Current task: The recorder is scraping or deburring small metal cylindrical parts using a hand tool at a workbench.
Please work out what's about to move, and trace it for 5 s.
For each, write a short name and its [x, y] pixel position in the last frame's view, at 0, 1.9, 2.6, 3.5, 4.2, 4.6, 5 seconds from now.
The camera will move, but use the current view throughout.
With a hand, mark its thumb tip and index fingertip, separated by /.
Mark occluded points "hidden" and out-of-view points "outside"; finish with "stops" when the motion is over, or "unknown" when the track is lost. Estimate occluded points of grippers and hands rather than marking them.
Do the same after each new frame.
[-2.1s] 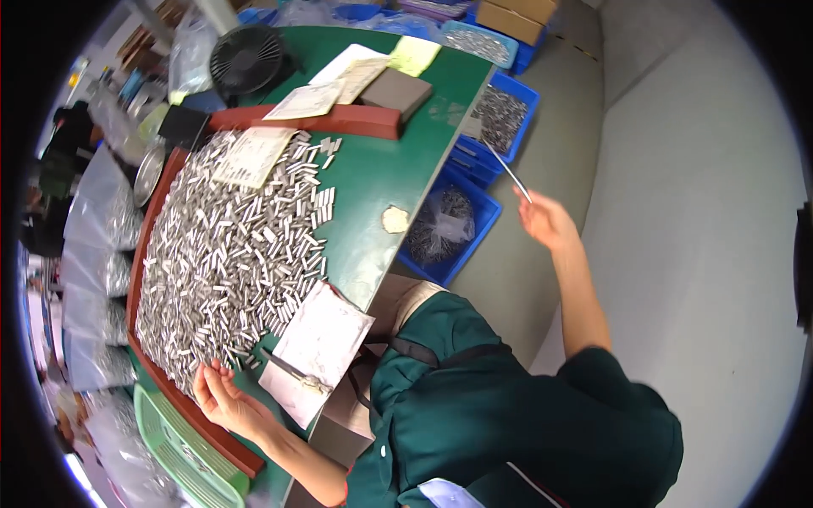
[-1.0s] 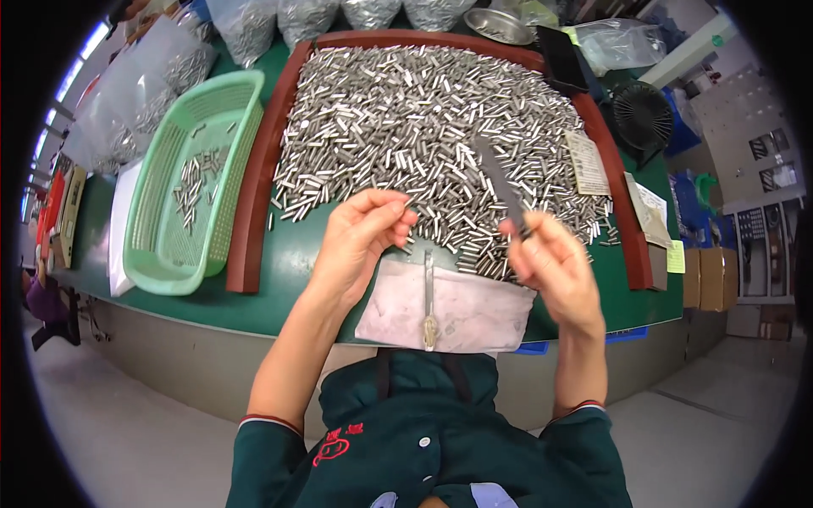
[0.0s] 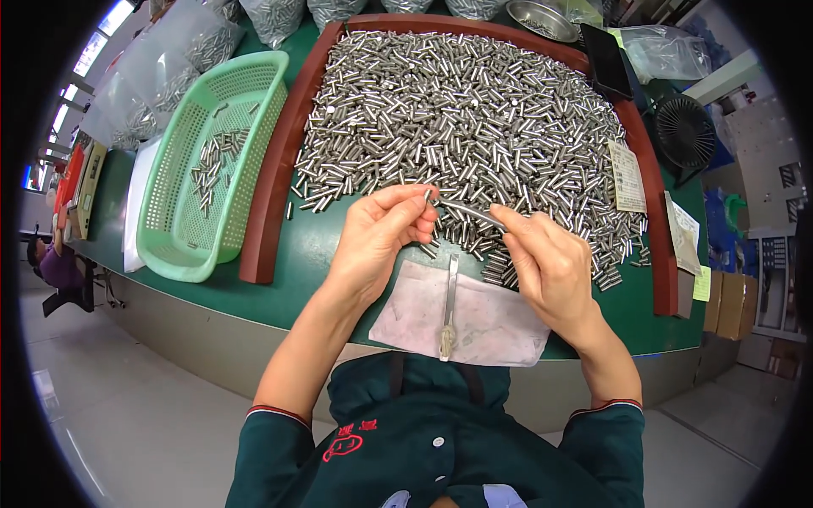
flat metal file: [478, 215] [478, 214] [480, 215] [504, 193] [477, 211] [499, 191] [500, 197]
left hand: [419, 199]/[432, 195] [414, 199]/[414, 193] [415, 202]/[420, 199] [416, 202]/[421, 200] [415, 203]/[425, 201] [415, 202]/[431, 202] [415, 199]/[433, 200]
right hand: [505, 241]/[500, 215] [504, 238]/[499, 213] [502, 238]/[499, 214] [520, 224]/[512, 195] [504, 236]/[496, 214] [525, 222]/[515, 193] [522, 225]/[511, 196]

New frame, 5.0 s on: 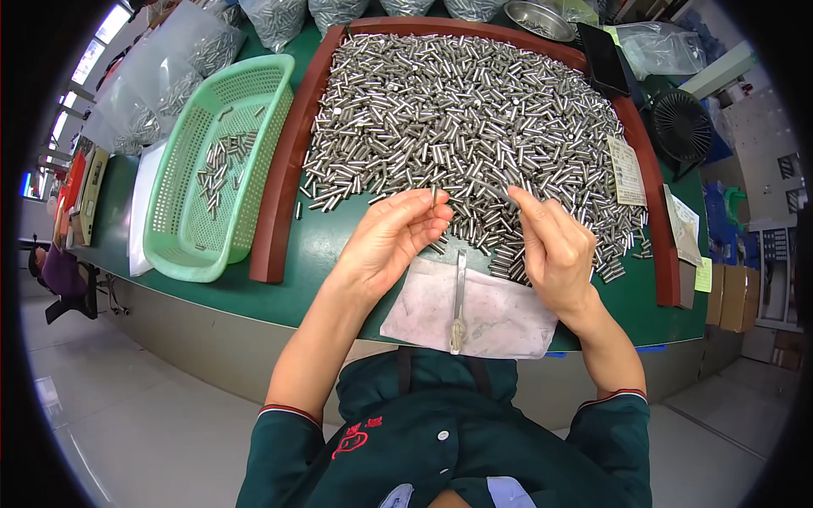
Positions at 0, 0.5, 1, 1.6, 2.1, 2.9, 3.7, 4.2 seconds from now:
flat metal file: [503, 192] [538, 188] [642, 387] hidden hidden hidden hidden hidden
metal scraper with taped handle: [460, 302] [460, 302] [460, 302] [460, 302] [460, 302] [524, 293] [545, 307] [549, 304]
small steel pin: [433, 196] hidden hidden hidden hidden hidden [451, 271] [443, 266]
left hand: [421, 196]/[438, 197] [410, 199]/[423, 197] [381, 180]/[397, 177] [380, 164]/[397, 163] [401, 187]/[408, 181] [409, 225]/[409, 233] [435, 274]/[428, 268] [437, 271]/[432, 267]
right hand: [525, 219]/[514, 190] [559, 230]/[552, 200] [624, 400]/[635, 377] [642, 307]/[642, 300] [633, 372]/[643, 366] [532, 304]/[537, 282] [587, 293]/[553, 319] [584, 283]/[556, 315]

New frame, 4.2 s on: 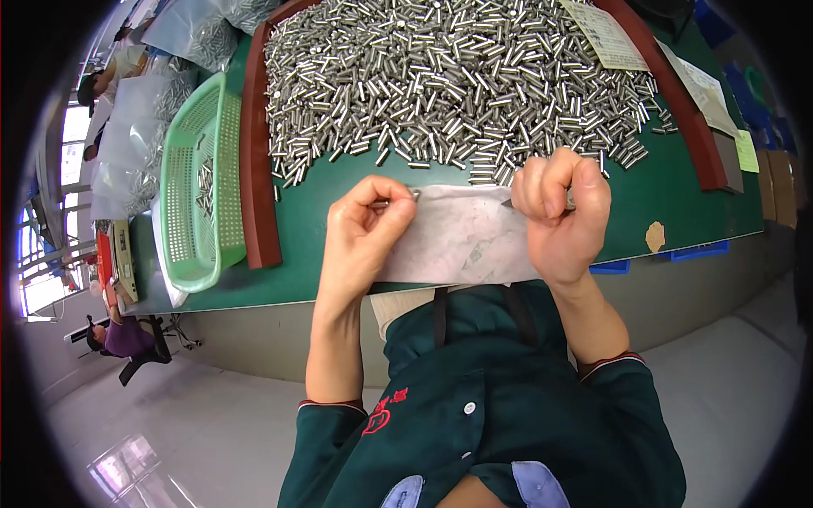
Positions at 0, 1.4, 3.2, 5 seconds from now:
small steel pin: hidden hidden [388, 152] [368, 146]
left hand: [408, 201]/[403, 199] [368, 160]/[376, 176] [381, 164]/[370, 162] [335, 142]/[354, 145]

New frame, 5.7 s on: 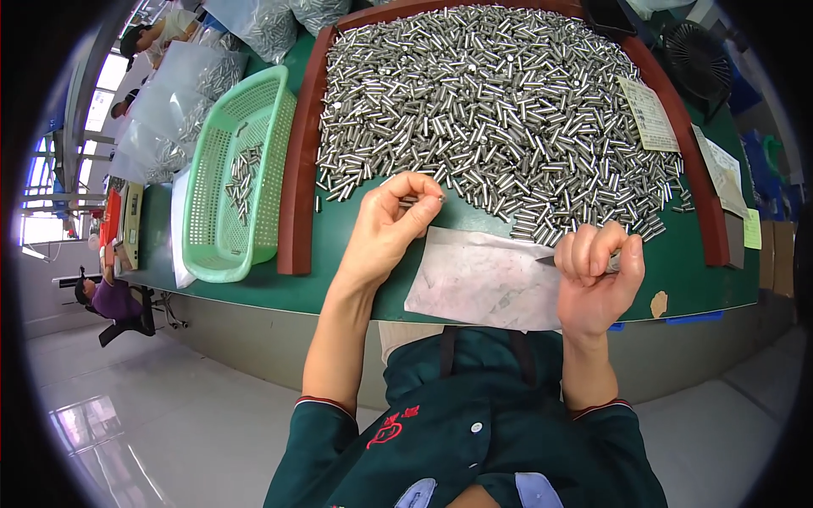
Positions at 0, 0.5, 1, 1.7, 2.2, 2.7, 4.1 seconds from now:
metal scraper with taped handle: [581, 263] [579, 260] [579, 263] [558, 249] [555, 266] [537, 262] [523, 283]
small steel pin: [441, 198] [443, 201] [443, 204] [484, 271] [479, 266] hidden [441, 241]
left hand: [437, 200]/[437, 202] [436, 200]/[440, 201] [435, 200]/[441, 203] [477, 278]/[476, 271] [470, 272]/[467, 270] unknown
right hand: [631, 237]/[596, 272] [627, 236]/[596, 269] [628, 237]/[596, 272] [598, 214]/[554, 237] [593, 224]/[554, 266] [578, 218]/[550, 261] [510, 262]/[511, 293]

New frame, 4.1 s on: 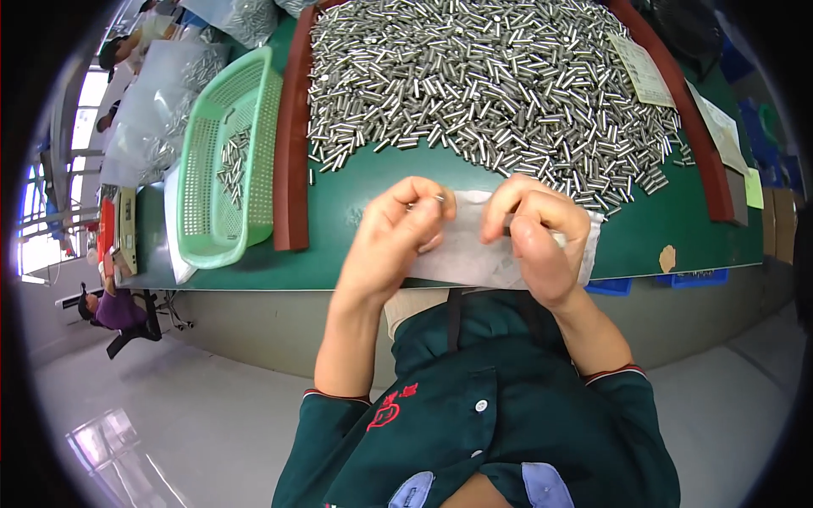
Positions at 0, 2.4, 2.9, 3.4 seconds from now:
metal scraper with taped handle: [531, 234] hidden [549, 213] [549, 212]
left hand: [435, 203]/[439, 207] [403, 149]/[399, 139] [393, 142]/[400, 142] [394, 143]/[402, 140]

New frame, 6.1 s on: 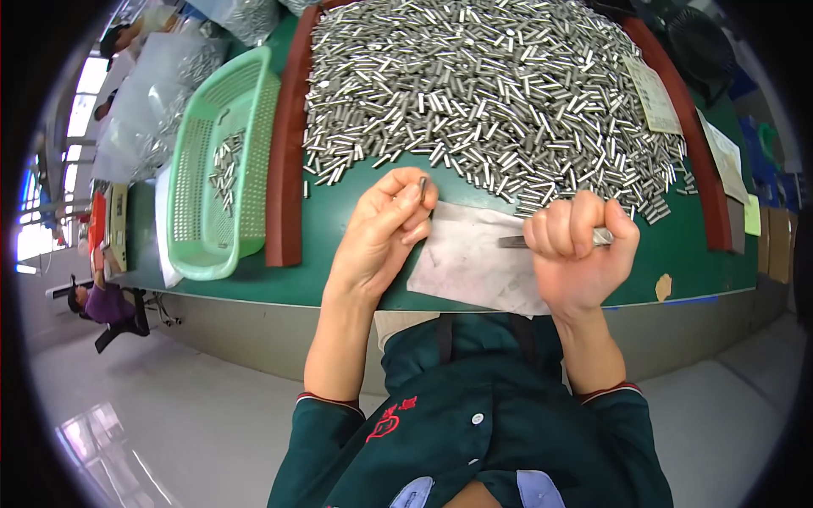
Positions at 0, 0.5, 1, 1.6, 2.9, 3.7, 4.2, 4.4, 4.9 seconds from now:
metal scraper with taped handle: [559, 239] [560, 237] [560, 238] [560, 238] [561, 237] [556, 242] [553, 243] [552, 243] [538, 250]
small steel pin: hidden hidden hidden hidden [444, 161] [494, 246] stops
left hand: [412, 189]/[423, 183] [407, 176]/[430, 176] [419, 152]/[420, 151] [214, 142]/[200, 131] [435, 168]/[438, 165] [479, 251]/[480, 244] unknown
right hand: [612, 203]/[584, 251] [613, 197]/[586, 247] [608, 197]/[583, 247] [605, 196]/[581, 248] [607, 199]/[584, 245] [602, 192]/[576, 248] [597, 192]/[574, 247] [595, 192]/[571, 248] [559, 205]/[539, 261]

